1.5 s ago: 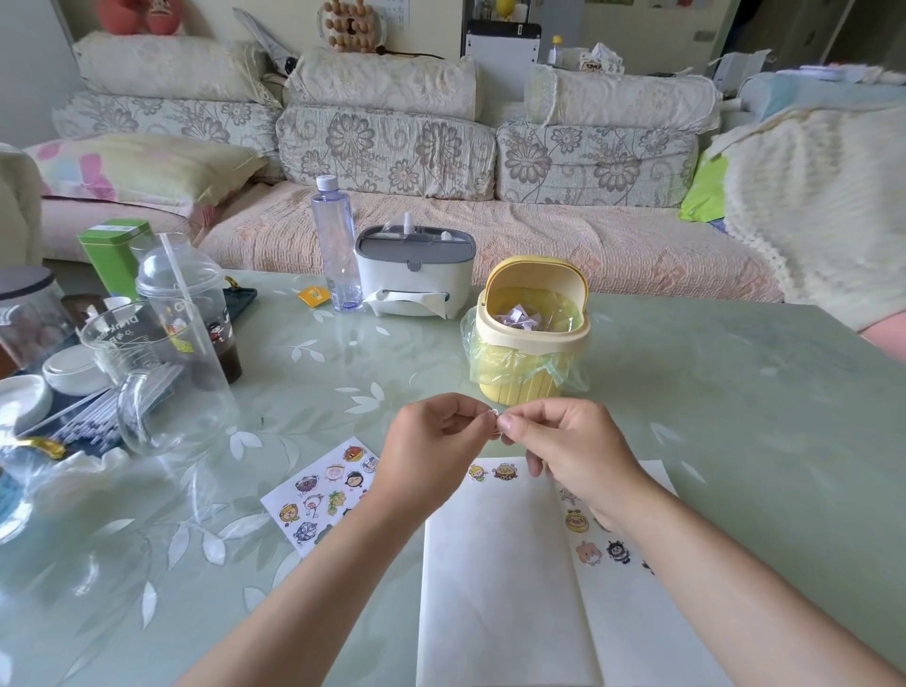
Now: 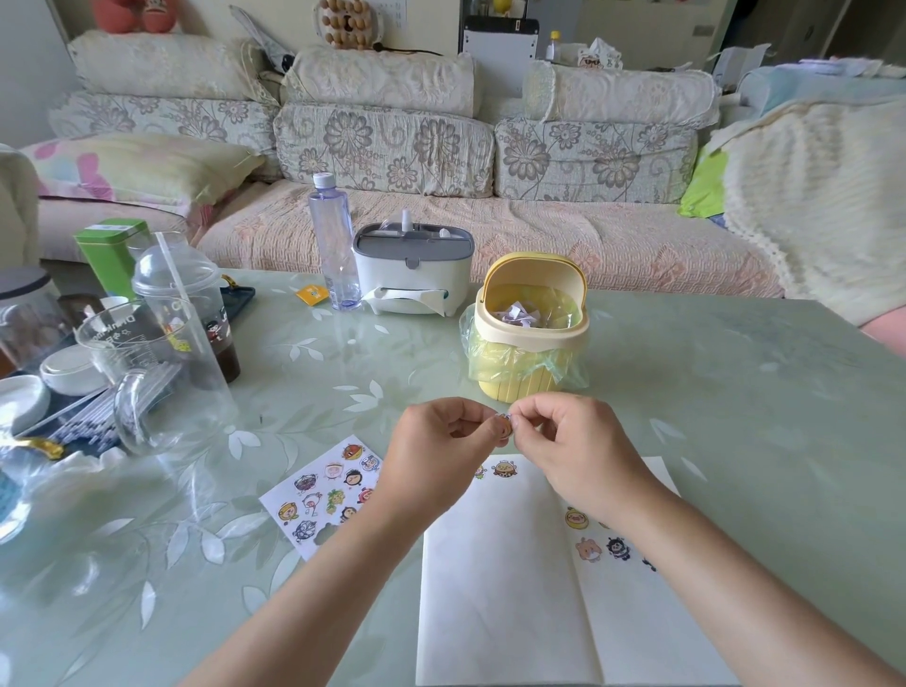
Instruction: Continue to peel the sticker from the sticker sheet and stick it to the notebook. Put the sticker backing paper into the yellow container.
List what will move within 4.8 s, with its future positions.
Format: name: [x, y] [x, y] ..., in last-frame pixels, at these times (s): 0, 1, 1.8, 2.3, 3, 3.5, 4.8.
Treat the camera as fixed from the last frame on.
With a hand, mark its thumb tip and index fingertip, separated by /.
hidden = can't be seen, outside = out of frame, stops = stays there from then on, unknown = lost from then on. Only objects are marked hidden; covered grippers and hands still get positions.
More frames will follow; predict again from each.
yellow cartoon sticker: [505, 418] [499, 416] [500, 412] [502, 408] [461, 380] [491, 390] [527, 471]
small white sticker backing paper: hidden hidden hidden [510, 410] [529, 292] hidden hidden
left hand: [500, 418]/[504, 430] [493, 418]/[500, 431] [501, 414]/[506, 430] [507, 412]/[502, 428] [466, 367]/[455, 387] [481, 399]/[483, 399] [529, 496]/[516, 446]
right hand: [515, 418]/[508, 436] [509, 416]/[501, 431] [508, 409]/[502, 419] [510, 408]/[505, 415] [529, 296]/[527, 289] [500, 384]/[500, 409] [527, 460]/[537, 469]

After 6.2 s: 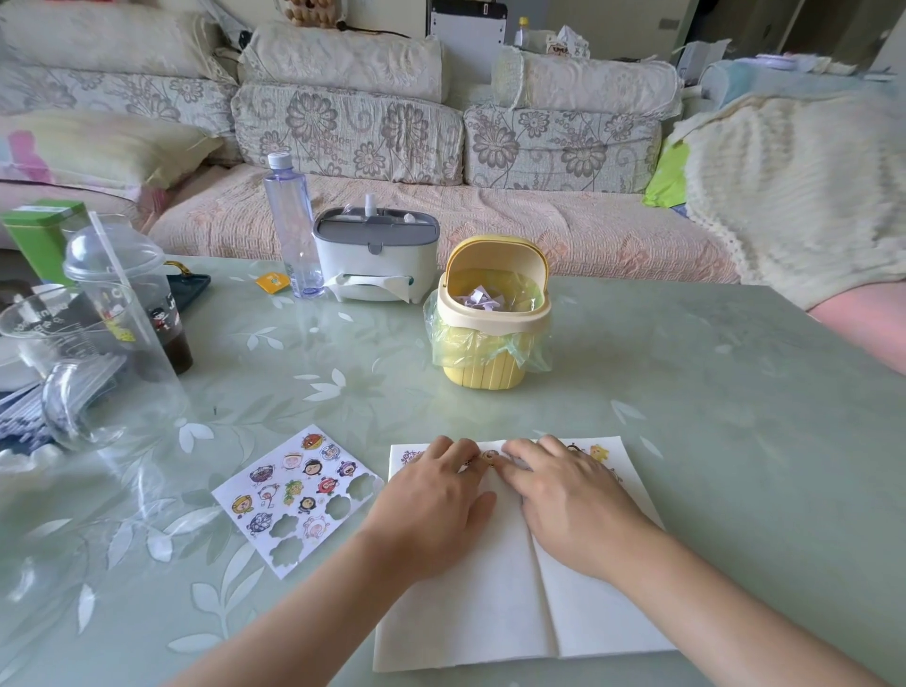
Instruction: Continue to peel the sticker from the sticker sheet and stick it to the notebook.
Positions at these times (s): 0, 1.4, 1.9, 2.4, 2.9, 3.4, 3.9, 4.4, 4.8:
cartoon sticker sheet: [297, 499] [297, 499] [311, 490] [319, 481] [337, 456] [314, 444] [317, 448] [320, 457] [331, 456]
left hand: [494, 491]/[489, 460] [436, 472]/[450, 444] [285, 559]/[308, 478] [281, 530]/[293, 487] [293, 471]/[312, 481] [293, 465]/[308, 473] [303, 463]/[316, 486] [307, 458]/[296, 487] [256, 447]/[254, 503]
right hand: [535, 498]/[503, 472] [490, 469]/[458, 438] [323, 540]/[314, 479] [324, 507]/[310, 502] [352, 460]/[348, 463] [294, 463]/[306, 463] [324, 458]/[309, 483] [319, 455]/[301, 469] [342, 462]/[347, 470]

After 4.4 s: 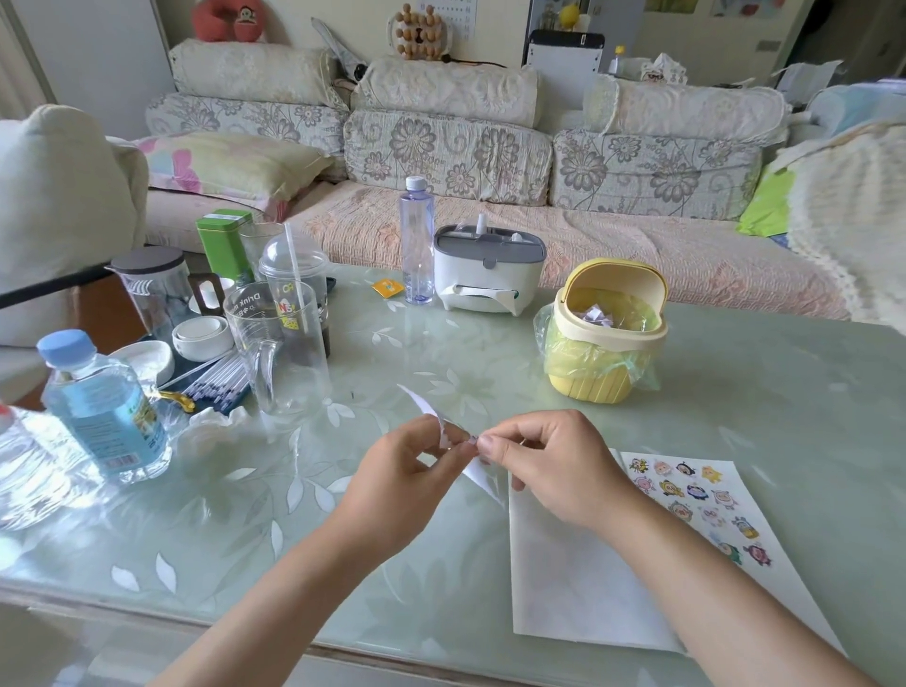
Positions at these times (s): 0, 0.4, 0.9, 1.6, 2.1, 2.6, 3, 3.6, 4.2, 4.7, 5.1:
cartoon sticker sheet: [453, 443] [460, 444] [440, 460] [431, 462] [440, 470] [444, 488] [472, 466] [470, 460] [467, 497] [469, 509] [458, 505]
pink cartoon sticker: hidden hidden hidden hidden hidden hidden [478, 415] [464, 411] [471, 429] [465, 434] [463, 427]
left hand: [472, 438]/[457, 462] [440, 423]/[423, 471] [447, 489]/[465, 465] [452, 491]/[461, 456] [454, 478]/[454, 453] [452, 431]/[468, 376] [461, 409]/[469, 410] [476, 428]/[475, 426] [465, 443]/[468, 436] [459, 433]/[461, 448] [440, 429]/[448, 443]
right hand: [481, 437]/[471, 446] [491, 447]/[493, 455] [475, 486]/[478, 494] [475, 481]/[480, 495] [467, 461]/[458, 466] [461, 449]/[461, 412] [492, 409]/[497, 383] [474, 424]/[468, 405] [487, 416]/[488, 424] [475, 431]/[480, 441] [476, 435]/[482, 440]

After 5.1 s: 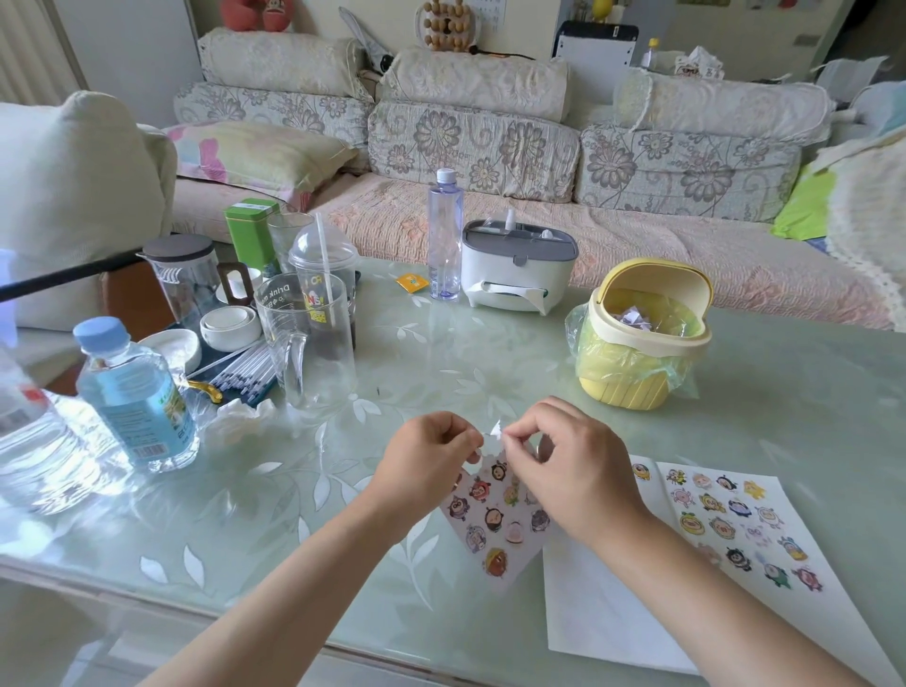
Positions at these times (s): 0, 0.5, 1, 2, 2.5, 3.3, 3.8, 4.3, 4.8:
cartoon sticker sheet: [494, 513] [503, 553] [497, 569] [502, 521] stops
pink cartoon sticker: [497, 431] hidden hidden [536, 448] [571, 454] [629, 410] [632, 412] [629, 407] [628, 400]
left hand: [473, 431]/[481, 446] [469, 470]/[500, 454] [474, 491]/[498, 489] [530, 456]/[530, 462] [570, 433]/[565, 446] [622, 410]/[625, 420] [624, 412]/[626, 424] [620, 408]/[624, 421] [622, 400]/[626, 411]
right hand: [510, 440]/[518, 445] [502, 489]/[496, 486] [499, 512]/[499, 514] [554, 450]/[534, 439] [575, 435]/[574, 447] [631, 414]/[633, 420] [633, 414]/[636, 421] [637, 416]/[643, 418] [633, 403]/[633, 409]

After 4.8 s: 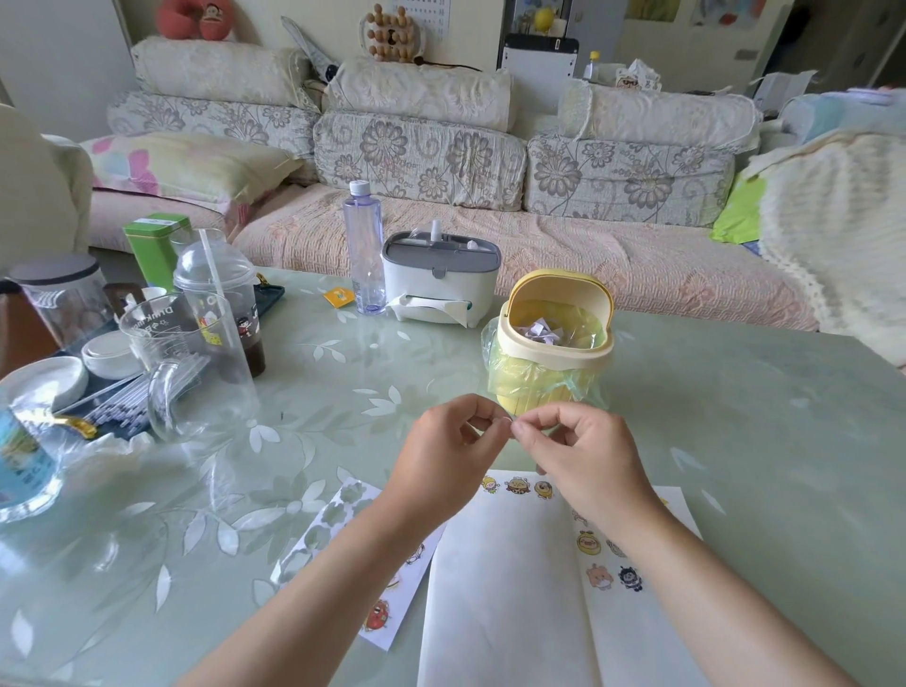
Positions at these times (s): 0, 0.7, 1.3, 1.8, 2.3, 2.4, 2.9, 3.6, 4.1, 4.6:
left hand: [506, 419]/[509, 431] [510, 423]/[509, 439] [510, 428]/[508, 449] [514, 432]/[511, 449] [518, 422]/[510, 433] [516, 419]/[504, 411] [517, 424]/[524, 440] [523, 424]/[521, 448] [522, 427]/[519, 445] [514, 424]/[527, 437]
right hand: [516, 423]/[515, 429] [516, 426]/[511, 439] [523, 428]/[518, 442] [527, 433]/[522, 454] [533, 421]/[522, 447] [531, 417]/[522, 442] [530, 420]/[521, 442] [533, 419]/[526, 437] [529, 421]/[522, 436] [532, 418]/[529, 435]

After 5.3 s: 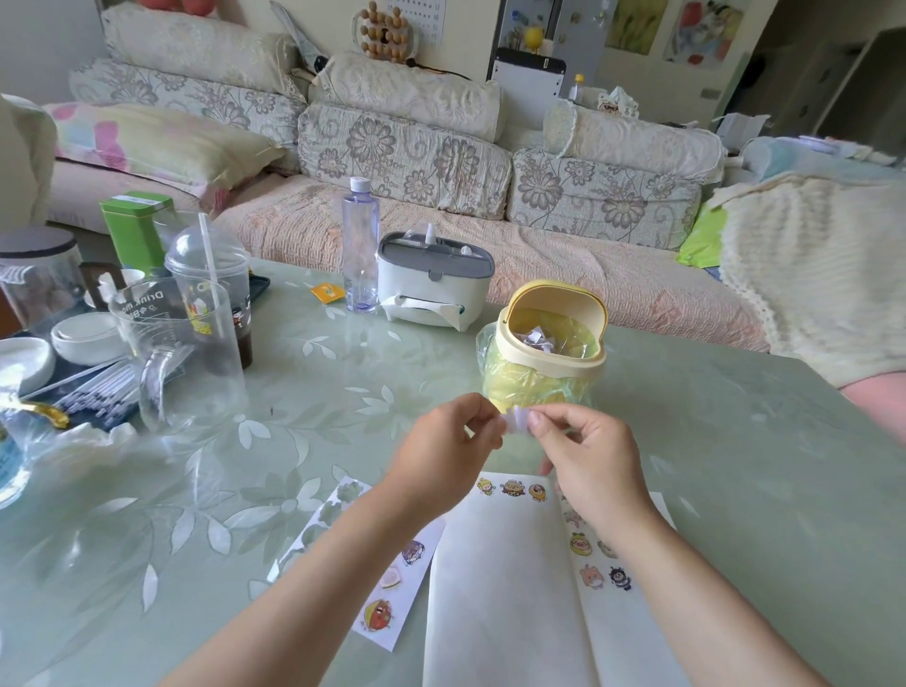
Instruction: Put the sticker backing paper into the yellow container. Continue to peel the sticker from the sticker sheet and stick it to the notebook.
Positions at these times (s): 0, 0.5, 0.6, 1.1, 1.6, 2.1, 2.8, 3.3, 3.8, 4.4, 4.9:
pink cartoon sticker: [510, 421] [483, 398] [479, 398] [497, 412] [508, 442] [488, 433] [477, 490] [452, 505] stops
small white sticker backing paper: [521, 419] [560, 320] hidden hidden hidden hidden hidden hidden hidden hidden hidden
left hand: [503, 419]/[500, 433] [485, 389]/[479, 411] [478, 389]/[480, 405] [491, 411]/[486, 412] [505, 445]/[499, 430] [482, 430]/[486, 448] [467, 516]/[475, 471] [455, 524]/[456, 463] [454, 524]/[454, 461] [450, 550]/[459, 515] [450, 540]/[456, 510]
right hand: [531, 413]/[522, 415] [564, 319]/[553, 309] [558, 320]/[550, 308] [507, 399]/[494, 433] [514, 435]/[511, 453] [519, 428]/[504, 437] [477, 483]/[492, 500] [453, 499]/[470, 508] [448, 497]/[472, 475] [484, 542]/[460, 508] [484, 538]/[458, 504]

